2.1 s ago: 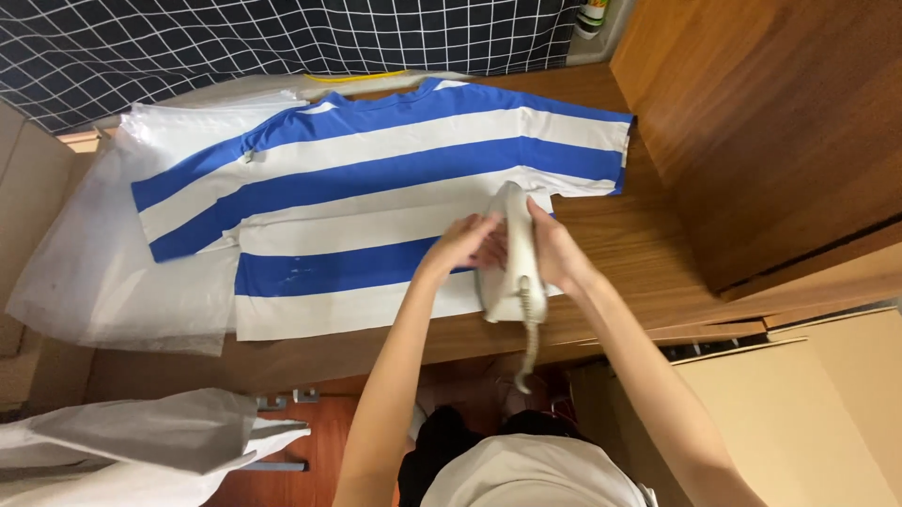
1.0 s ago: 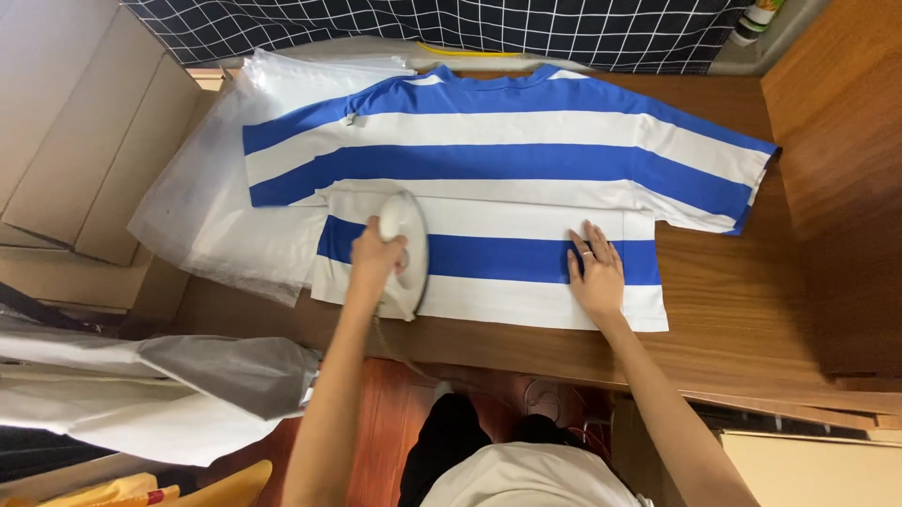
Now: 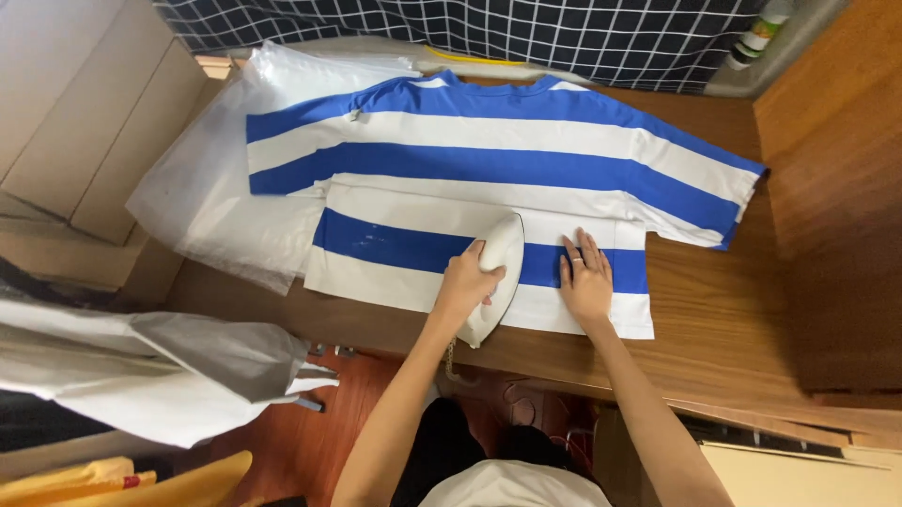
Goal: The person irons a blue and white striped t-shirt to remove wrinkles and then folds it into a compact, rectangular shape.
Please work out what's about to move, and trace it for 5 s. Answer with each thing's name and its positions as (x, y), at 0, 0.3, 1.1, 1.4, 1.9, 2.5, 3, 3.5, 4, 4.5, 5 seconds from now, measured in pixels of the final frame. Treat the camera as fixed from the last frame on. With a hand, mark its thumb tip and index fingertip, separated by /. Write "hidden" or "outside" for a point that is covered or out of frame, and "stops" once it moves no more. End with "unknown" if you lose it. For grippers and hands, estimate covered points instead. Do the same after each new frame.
white clothes iron: (493, 279) (428, 274) (348, 259) (412, 249) (321, 239) (584, 241) (814, 323) (819, 318) (812, 301) (798, 299) (798, 299)
blue and white striped t-shirt: (486, 201) (486, 201) (486, 201) (486, 201) (486, 201) (486, 201) (486, 201) (486, 201) (486, 201) (486, 201) (468, 198)
left hand: (503, 273)/(493, 254) (428, 266)/(413, 246) (372, 242)/(347, 227) (413, 230)/(401, 217) (333, 209)/(312, 198) (587, 232)/(580, 231) (530, 256)/(522, 236) (535, 258)/(528, 242) (528, 255)/(523, 241) (371, 264)/(350, 248) (330, 256)/(319, 260)
right hand: (562, 259)/(564, 239) (563, 260)/(564, 239) (562, 258)/(564, 239) (562, 257)/(565, 236) (561, 257)/(564, 237) (615, 203)/(578, 204) (895, 328)/(831, 349) (893, 336)/(827, 354) (866, 332)/(806, 326) (634, 308)/(666, 297) (621, 296)/(645, 304)

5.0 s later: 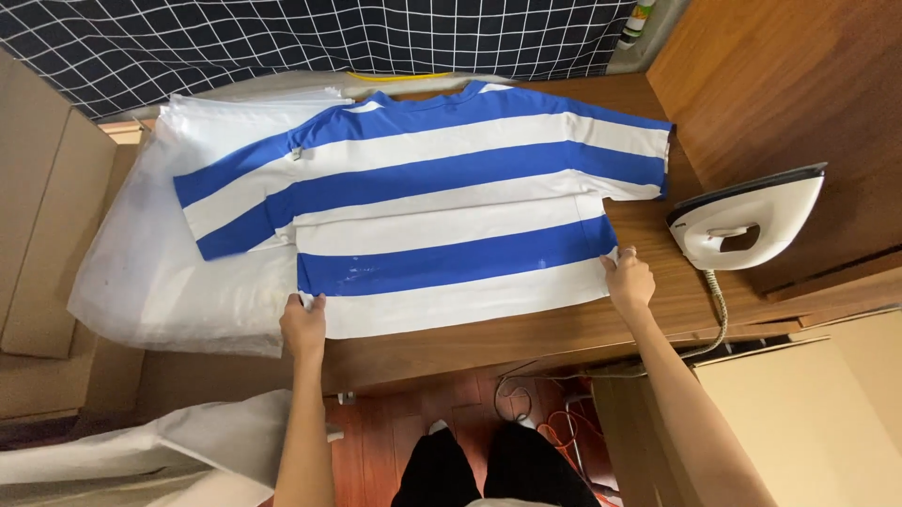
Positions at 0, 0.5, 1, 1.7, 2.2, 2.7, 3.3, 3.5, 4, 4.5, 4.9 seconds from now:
blue and white striped t-shirt: (444, 204) (458, 234) (490, 359) (481, 329) (468, 247) (455, 207) (451, 204) stops
left hand: (322, 297)/(310, 304) (285, 334)/(288, 343) outside/(314, 502) (314, 468)/(327, 457) (294, 330)/(303, 326) (291, 251)/(286, 254) (304, 253)/(302, 259) (312, 240)/(308, 248) (304, 250)/(296, 250) (437, 259)/(420, 239) (363, 264)/(340, 251)
right hand: (602, 258)/(622, 260) (667, 275)/(668, 287) (700, 403)/(702, 409) (712, 371)/(709, 374) (670, 253)/(663, 243) (616, 201)/(626, 202) (609, 208)/(617, 211) (608, 205)/(614, 208) (611, 202)/(621, 198) (492, 242)/(496, 214) (573, 228)/(587, 209)

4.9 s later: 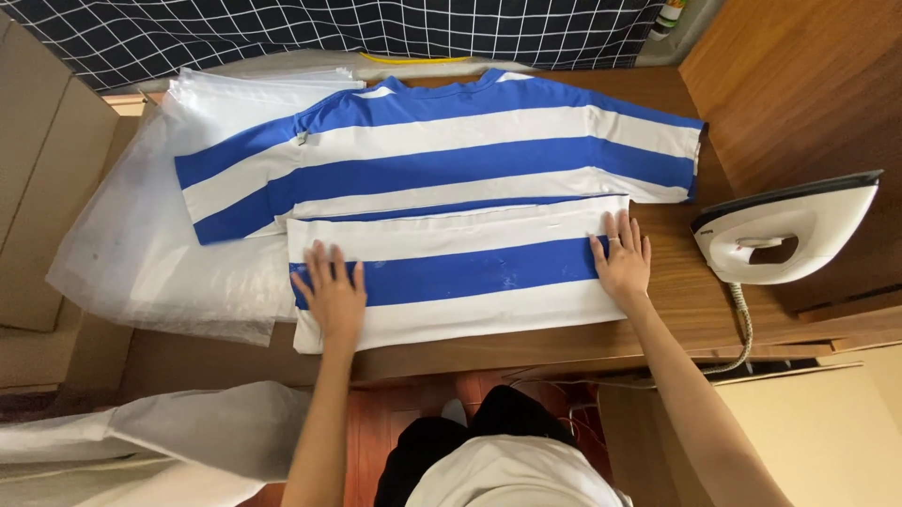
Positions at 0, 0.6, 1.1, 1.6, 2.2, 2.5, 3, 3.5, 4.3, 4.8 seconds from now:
blue and white striped t-shirt: (454, 204) (468, 187) (488, 183) (488, 183) (488, 183) (488, 183) (457, 170) (419, 138) (406, 158) (411, 165)
left hand: (361, 263)/(338, 247) (394, 266)/(376, 246) (390, 266)/(382, 246) (426, 248)/(406, 228) (421, 219)/(404, 207) (337, 210)/(328, 199) (241, 187)/(201, 197) (244, 140)/(227, 133) (259, 165)/(266, 167) (312, 212)/(311, 223)
right hand: (590, 237)/(607, 217) (560, 257)/(566, 227) (590, 255)/(599, 230) unknown

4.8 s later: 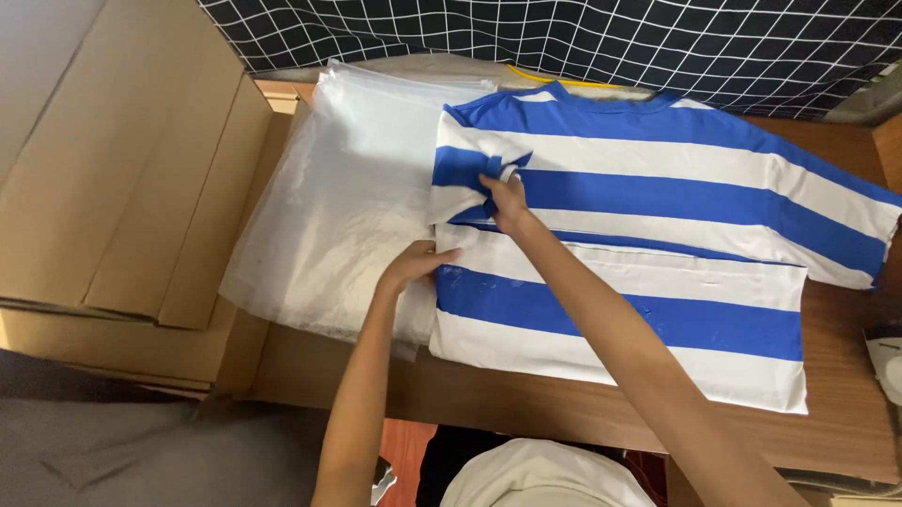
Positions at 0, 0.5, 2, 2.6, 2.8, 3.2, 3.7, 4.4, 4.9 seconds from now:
blue and white striped t-shirt: (613, 237) (691, 253) (752, 282) (755, 280) (738, 274) (708, 263) (691, 253) (675, 245) (667, 248)
left hand: (467, 247)/(452, 248) (600, 258)/(581, 244) (540, 343)/(529, 337) (600, 329)/(584, 300) (589, 307)/(579, 284) (572, 251)/(564, 249) (587, 215)/(572, 187) (572, 147)/(553, 127) (651, 179)/(639, 159)
right hand: (475, 166)/(502, 165) (696, 122)/(697, 116) (620, 360)/(618, 324) (609, 378)/(600, 314) (612, 337)/(603, 295) (619, 289)/(615, 279) (642, 242)/(639, 222) (687, 209)/(697, 194) (713, 192)/(719, 198)

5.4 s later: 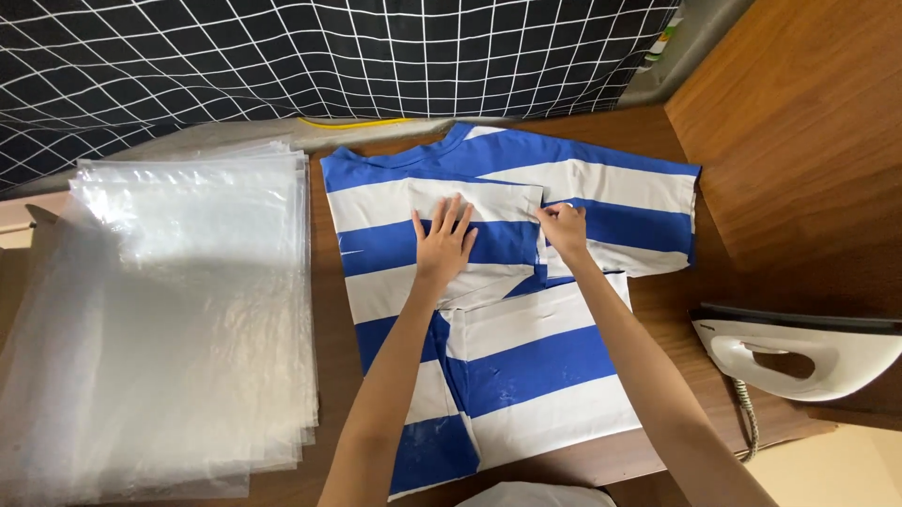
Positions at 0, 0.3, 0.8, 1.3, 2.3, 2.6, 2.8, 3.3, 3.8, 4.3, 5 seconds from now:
blue and white striped t-shirt: (482, 290) (482, 289) (484, 290) (483, 284) (487, 290) (491, 286) (476, 274) (475, 272) (469, 282) (449, 270) (432, 283)
left hand: (477, 229)/(474, 205) (505, 228)/(488, 199) (506, 222)/(491, 197) (516, 214)/(516, 192) (405, 264)/(385, 239) (413, 262)/(393, 240) (402, 248)/(383, 227) (531, 308)/(526, 303) (583, 318)/(557, 314) (577, 303)/(564, 282) (479, 309)/(469, 321)
right hand: (531, 209)/(541, 214) (527, 188)/(537, 192) (535, 201)/(554, 204) (509, 226)/(523, 242) (415, 274)/(417, 244) (469, 306)/(467, 275) (455, 294)/(453, 264) (596, 316)/(627, 291) (621, 362)/(577, 331) (640, 212)/(689, 209) (467, 129)/(470, 119)

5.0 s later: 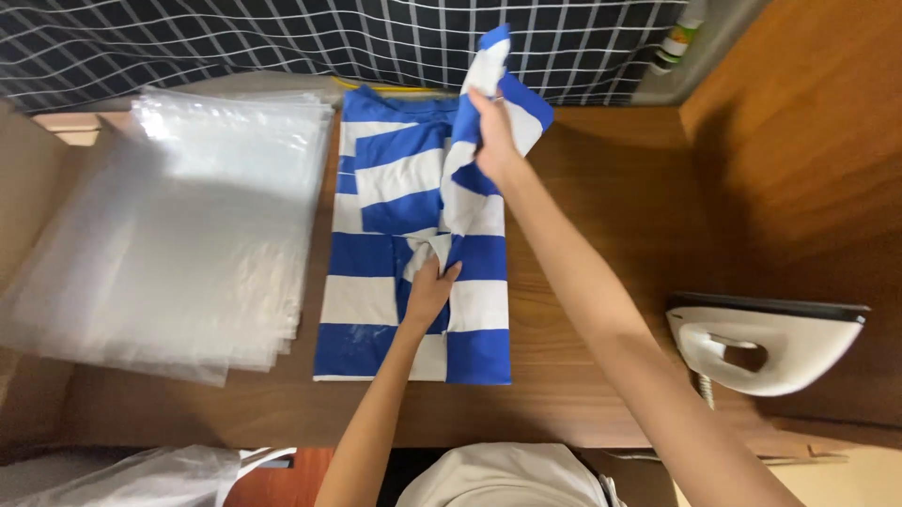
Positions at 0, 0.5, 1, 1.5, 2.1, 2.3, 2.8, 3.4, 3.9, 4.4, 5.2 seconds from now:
left hand: (459, 264)/(449, 274) (425, 271)/(415, 267) (421, 274)/(412, 271) (433, 277)/(407, 257) (391, 189)/(367, 160) (389, 172)/(379, 160) (314, 170)/(318, 185) (307, 158)/(303, 159) (302, 158)/(302, 158) (303, 159)/(309, 161) (310, 165)/(298, 179)
right hand: (468, 89)/(475, 83) (387, 144)/(423, 132) (447, 266)/(452, 239) (430, 296)/(444, 255) (455, 228)/(460, 205) (454, 221)/(457, 198) (444, 200)/(449, 175) (459, 136)/(466, 112) (477, 109)/(470, 89) (479, 95)/(478, 82) (448, 138)/(461, 117)

